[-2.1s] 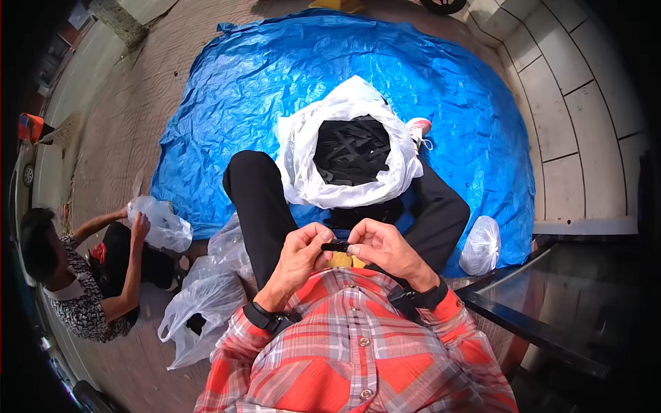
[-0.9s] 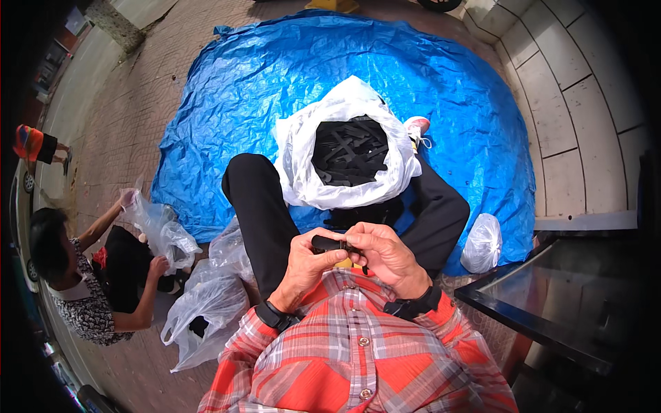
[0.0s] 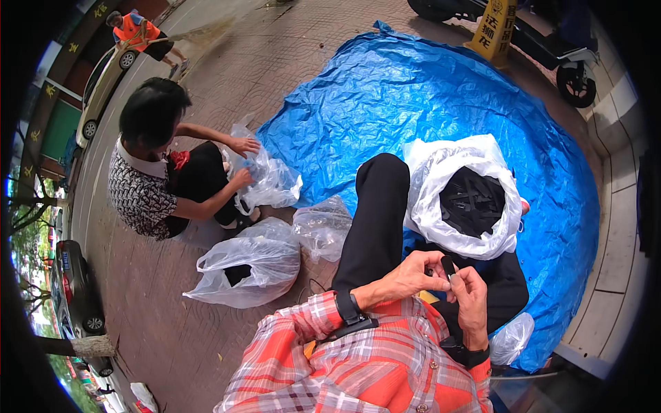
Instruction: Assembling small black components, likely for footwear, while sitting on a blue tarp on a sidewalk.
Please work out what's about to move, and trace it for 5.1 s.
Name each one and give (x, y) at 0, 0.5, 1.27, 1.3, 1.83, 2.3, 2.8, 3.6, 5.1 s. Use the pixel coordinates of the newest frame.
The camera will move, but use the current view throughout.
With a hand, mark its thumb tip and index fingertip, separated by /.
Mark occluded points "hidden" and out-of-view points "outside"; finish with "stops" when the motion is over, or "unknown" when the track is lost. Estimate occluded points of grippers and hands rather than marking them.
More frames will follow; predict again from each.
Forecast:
black strap: (448, 267) (448, 264) (429, 280) (430, 281) (457, 282) hidden hidden hidden hidden
black strap: hidden hidden hidden hidden hidden hidden (488, 207) (450, 263) (432, 273)
small metal buckles: hidden hidden hidden hidden hidden (422, 265) (430, 250) (435, 255) hidden
left hand: (451, 286)/(454, 272) (450, 265)/(439, 274) (434, 272)/(428, 281) (434, 274)/(427, 282) (426, 270)/(431, 270) (428, 261)/(432, 258) (430, 245)/(438, 240) (441, 245)/(450, 249) (436, 282)/(442, 271)
right hand: (452, 276)/(451, 282) (455, 274)/(457, 282) (435, 287)/(434, 289) (435, 287)/(434, 290) (463, 274)/(464, 272) (474, 217)/(473, 207) (487, 215)/(489, 204) (453, 275)/(451, 265) (445, 279)/(441, 280)

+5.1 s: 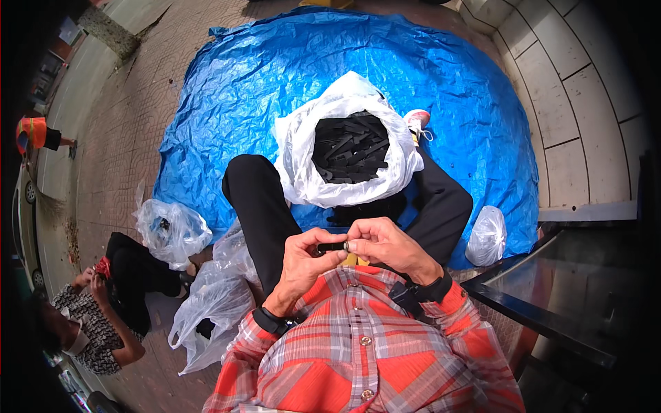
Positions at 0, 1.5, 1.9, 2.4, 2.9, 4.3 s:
black strap: (334, 247) (350, 218) (353, 219) (355, 222) (354, 230) (352, 232)
left hand: (344, 253)/(344, 239) (339, 227)/(341, 223) (341, 228)/(344, 221) (344, 229)/(346, 223) (345, 236)/(346, 230) (345, 237)/(347, 231)
right hand: (350, 246)/(350, 248) (348, 222)/(354, 222) (351, 220)/(360, 224) (361, 215)/(357, 225) (361, 222)/(357, 231) (366, 220)/(360, 231)

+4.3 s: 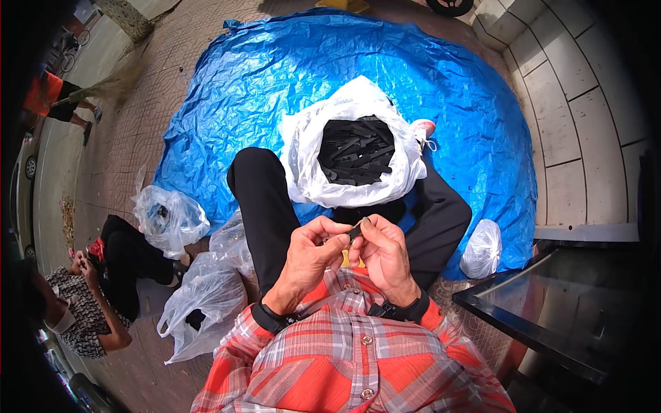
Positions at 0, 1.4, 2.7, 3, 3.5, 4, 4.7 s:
black strap: (354, 231) (342, 237) (338, 232) (339, 233) (343, 242) (346, 233) hidden
left hand: (347, 236)/(349, 230) (340, 239)/(346, 229) (345, 238)/(349, 229) (347, 241)/(351, 230) (349, 250)/(351, 238) (347, 236)/(350, 229) (327, 243)/(333, 235)
right hand: (368, 220)/(362, 231) (363, 238)/(370, 223) (358, 231)/(351, 237) (358, 237)/(363, 225) (351, 241)/(351, 248) (361, 234)/(361, 245) (413, 207)/(419, 205)

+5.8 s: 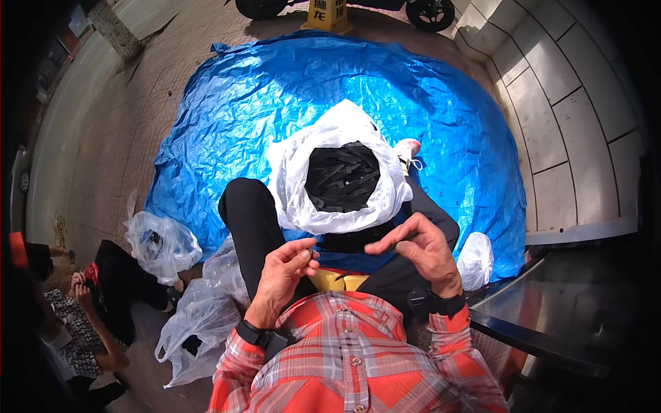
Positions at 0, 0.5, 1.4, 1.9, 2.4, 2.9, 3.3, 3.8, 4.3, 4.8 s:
black strap: hidden hidden (334, 298) (328, 278) (326, 264) (332, 256) (334, 245) (340, 253) (342, 254) (334, 263)
left hand: (308, 252)/(312, 244) (284, 251)/(286, 240) (304, 283)/(309, 273) (321, 280)/(327, 271) (325, 273)/(327, 264) (336, 260)/(331, 253) (334, 258)/(329, 249) (329, 256)/(329, 255) (332, 257)/(336, 253) (335, 262)/(337, 256)
right hand: (399, 244)/(395, 235) (314, 308)/(295, 283) (328, 292)/(321, 291) (341, 285)/(342, 290) (337, 257)/(344, 252) (343, 241)/(341, 253) (338, 240)/(337, 250) (342, 247)/(341, 255) (344, 247)/(341, 255) (338, 261)/(343, 263)

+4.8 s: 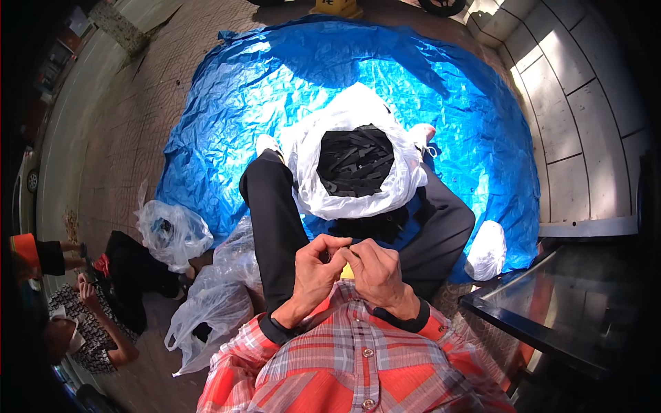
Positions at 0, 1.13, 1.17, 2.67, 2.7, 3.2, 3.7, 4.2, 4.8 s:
small metal buckles: hidden (326, 249) (324, 251) hidden hidden hidden hidden hidden (330, 227)
left hand: (347, 248)/(349, 241) (345, 258)/(344, 236) (345, 257)/(343, 237) (353, 266)/(352, 245) (354, 262)/(351, 241) (355, 254)/(356, 244) (332, 242)/(336, 235) (319, 241)/(326, 240) (326, 227)/(333, 219)
right hand: (350, 247)/(355, 249) (355, 245)/(351, 253) (352, 247)/(348, 256) (355, 251)/(357, 260) (356, 247)/(358, 259) (361, 257)/(366, 260) (410, 222)/(414, 218) (366, 174)/(362, 168) (379, 207)/(383, 200)

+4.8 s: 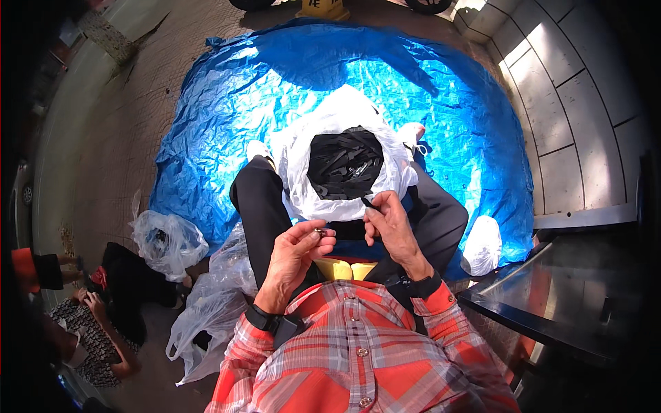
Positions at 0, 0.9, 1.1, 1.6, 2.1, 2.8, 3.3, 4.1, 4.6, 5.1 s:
black strap: (371, 204) (341, 242) (343, 250) (336, 256) (334, 266) (327, 261) (333, 249) (342, 250) (346, 255) (347, 256)
small metal buckles: (321, 232) (328, 238) (332, 245) hidden hidden hidden hidden hidden hidden hidden
left hand: (317, 232)/(324, 224) (324, 242)/(326, 230) (327, 246)/(331, 235) (332, 261)/(334, 248) (316, 264)/(315, 255) (331, 268)/(332, 254) (333, 259)/(326, 247) (331, 254)/(338, 246) (336, 258)/(342, 253) (338, 259)/(341, 256)
right hand: (368, 210)/(372, 203) (348, 252)/(345, 234) (346, 261)/(345, 249) (352, 265)/(351, 266) (421, 247)/(432, 227) (348, 267)/(347, 274) (326, 265)/(340, 251) (345, 244)/(345, 252) (353, 244)/(348, 252) (356, 245)/(351, 254)

